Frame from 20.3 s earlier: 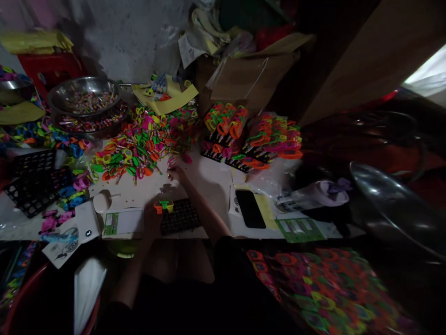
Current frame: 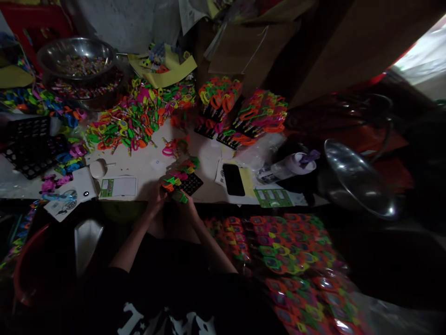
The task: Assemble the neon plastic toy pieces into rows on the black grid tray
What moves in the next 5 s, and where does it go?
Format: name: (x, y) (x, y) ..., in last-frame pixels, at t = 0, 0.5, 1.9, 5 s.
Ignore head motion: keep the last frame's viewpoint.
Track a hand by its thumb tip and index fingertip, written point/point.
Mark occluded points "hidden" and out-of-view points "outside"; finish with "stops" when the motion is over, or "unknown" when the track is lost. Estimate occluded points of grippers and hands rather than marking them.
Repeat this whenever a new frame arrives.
black grid tray: (185, 183) (184, 186) (171, 191) (184, 175)
green plastic toy piece: (180, 197) (175, 194) (165, 192) hidden
left hand: (166, 193)/(164, 185) (170, 200)/(170, 193) (150, 193)/(149, 195) unknown
right hand: (173, 198)/(173, 198) (172, 197)/(170, 197) (159, 193)/(156, 195) unknown

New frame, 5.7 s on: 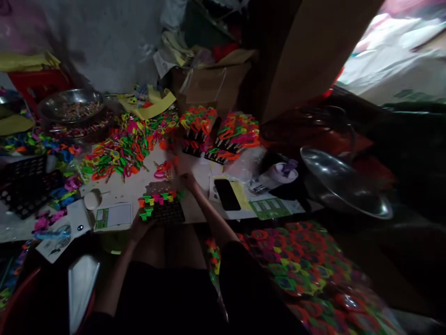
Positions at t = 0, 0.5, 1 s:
orange plastic toy piece: hidden (191, 166) (168, 217)
right hand: (183, 177)/(182, 178) (186, 171)/(188, 168) (162, 218)/(159, 216)

